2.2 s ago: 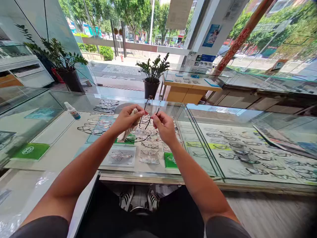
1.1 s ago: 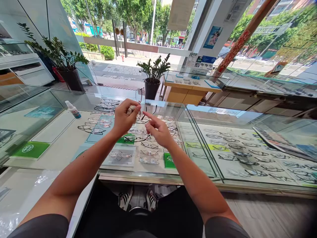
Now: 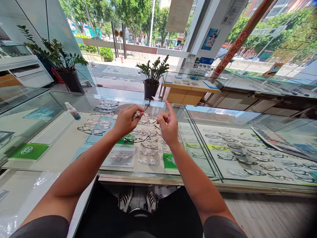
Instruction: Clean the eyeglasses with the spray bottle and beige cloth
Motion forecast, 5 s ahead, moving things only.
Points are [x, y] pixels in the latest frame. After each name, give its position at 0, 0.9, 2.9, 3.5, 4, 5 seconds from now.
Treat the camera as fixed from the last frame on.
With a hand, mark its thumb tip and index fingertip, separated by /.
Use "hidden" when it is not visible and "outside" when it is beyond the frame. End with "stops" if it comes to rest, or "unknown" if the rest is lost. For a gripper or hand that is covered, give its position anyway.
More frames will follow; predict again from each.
dark thin-framed eyeglasses: [145, 110] [149, 119] [151, 117] [154, 117] [147, 123] [142, 125]
small spray bottle with blue liquid: [73, 111] [73, 111] [70, 111] [93, 106] [113, 115] [126, 122]
beige cleaning cloth: [136, 116] [137, 118] [116, 120] stops
left hand: [142, 114]/[143, 115] [146, 116]/[144, 116] [81, 110]/[73, 109] [96, 95]/[101, 103] [113, 101]/[121, 122] [134, 114]/[133, 125]
right hand: [158, 115]/[164, 100] [144, 122]/[143, 117] [151, 119]/[147, 121] [153, 117]/[149, 119] [147, 122]/[143, 126] [140, 127]/[136, 133]

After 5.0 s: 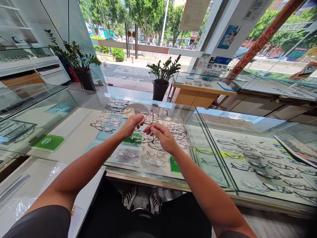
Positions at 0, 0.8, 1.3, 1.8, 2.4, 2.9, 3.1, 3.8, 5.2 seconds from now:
dark thin-framed eyeglasses: [152, 125] [158, 120] [160, 122] [161, 120] [162, 119] [162, 118] [162, 118] [169, 115] [167, 116]
small spray bottle with blue liquid: [138, 122] [143, 127] [95, 93] hidden hidden [87, 108] stops
beige cleaning cloth: [129, 112] [129, 112] [129, 112] [129, 112] [129, 112] [133, 119] [131, 119] [147, 152] [146, 152]
left hand: [145, 114]/[142, 125] [152, 128]/[142, 132] [102, 94]/[101, 96] unknown
right hand: [150, 127]/[145, 133] [157, 121]/[152, 127] [161, 119]/[155, 123] [162, 118]/[156, 121] [162, 118]/[156, 121] [162, 117]/[156, 121] [162, 117]/[156, 121] [170, 112]/[165, 116] [168, 113]/[162, 117]

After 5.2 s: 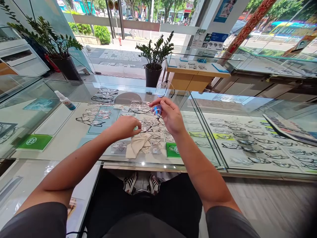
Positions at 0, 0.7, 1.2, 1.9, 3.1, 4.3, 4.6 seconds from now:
beige cleaning cloth: [138, 143] [141, 144] [132, 130] [138, 135] [138, 130] [135, 122] [136, 122]
left hand: [138, 130]/[138, 132] [138, 147]/[138, 147] [135, 119]/[131, 121] [148, 135]/[144, 132] [147, 122]/[143, 123] [137, 113]/[135, 105] [139, 116]/[135, 107]
right hand: [160, 99]/[153, 105] [160, 100]/[153, 105] [160, 100]/[154, 105] [160, 99]/[154, 104] [161, 99]/[154, 105] [158, 102]/[152, 107] [155, 104]/[148, 108]

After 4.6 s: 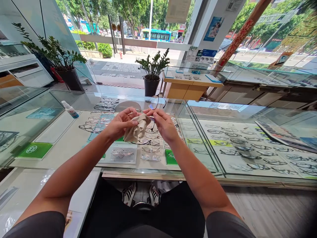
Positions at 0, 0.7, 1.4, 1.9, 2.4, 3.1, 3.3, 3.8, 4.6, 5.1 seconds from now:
dark thin-framed eyeglasses: [153, 114] [153, 116] [157, 111] [156, 112] [160, 109] [154, 113] [153, 114] [162, 110] [160, 111] [153, 114]
beige cleaning cloth: [137, 128] [137, 127] [134, 122] [133, 121] [131, 119] [131, 115] [133, 117] [131, 116] [133, 115] [141, 127]
left hand: [139, 123]/[136, 115] [140, 115]/[137, 117] [134, 109]/[129, 112] [130, 107]/[126, 111] [121, 100]/[118, 105] [123, 104]/[122, 105] [126, 106]/[126, 107] [121, 103]/[117, 102] [129, 115]/[124, 102] [139, 123]/[141, 112]
right hand: [153, 113]/[147, 116] [154, 112]/[148, 116] [160, 109]/[155, 115] [159, 111]/[153, 115] [163, 106]/[157, 109] [157, 112]/[152, 116] [154, 113]/[150, 118] [165, 106]/[159, 109] [163, 107]/[157, 110] [152, 112]/[146, 116]

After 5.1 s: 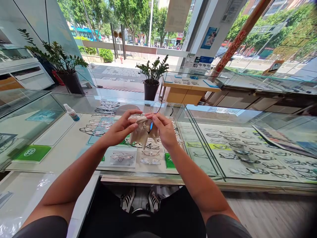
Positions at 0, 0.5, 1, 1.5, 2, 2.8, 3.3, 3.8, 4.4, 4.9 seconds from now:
dark thin-framed eyeglasses: [154, 118] [153, 117] [151, 119] [149, 119] [151, 119] [149, 121] [150, 119] [167, 51] [159, 65] [160, 67]
beige cleaning cloth: [142, 130] [144, 129] [141, 130] [139, 132] [145, 135] [146, 141] [144, 135] [157, 85] [152, 90] [154, 93]
left hand: [140, 126]/[142, 115] [142, 126]/[138, 118] [140, 120]/[139, 122] [141, 120]/[132, 124] [146, 129]/[145, 129] [149, 133]/[140, 138] [149, 130]/[144, 135] [170, 78]/[167, 71] [157, 70]/[158, 83] [167, 90]/[160, 88]
right hand: [153, 115]/[147, 119] [153, 115]/[147, 118] [152, 117]/[145, 122] [150, 117]/[143, 121] [151, 117]/[145, 120] [146, 122]/[139, 125] [147, 119]/[139, 121] [165, 55]/[155, 61] [160, 65]/[154, 74] [161, 67]/[157, 74]

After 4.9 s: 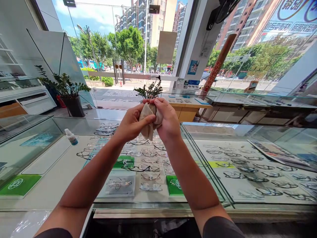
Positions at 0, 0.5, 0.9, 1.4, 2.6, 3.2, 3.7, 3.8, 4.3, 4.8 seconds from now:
dark thin-framed eyeglasses: [153, 99] [151, 101] [147, 110] [147, 109] [146, 114] [147, 109] [145, 115] [146, 112] [145, 115] [145, 112]
beige cleaning cloth: [149, 119] [148, 120] [141, 116] [142, 118] [139, 120] [141, 116] [137, 121] [140, 116] stops
left hand: [159, 117]/[154, 114] [148, 103]/[146, 116] [137, 97]/[141, 110] [145, 102]/[145, 106] [139, 96]/[138, 106] [149, 108]/[142, 99] [140, 96]/[139, 105] [140, 97]/[141, 102] [145, 100]/[140, 104] [140, 102]/[140, 101]
right hand: [154, 99]/[151, 103] [154, 99]/[151, 102] [148, 106]/[148, 109] [148, 107]/[148, 111] [143, 114]/[148, 119] [146, 110]/[147, 116] [141, 115]/[143, 119] [143, 112]/[146, 117] [140, 113]/[142, 118] [144, 110]/[145, 116]

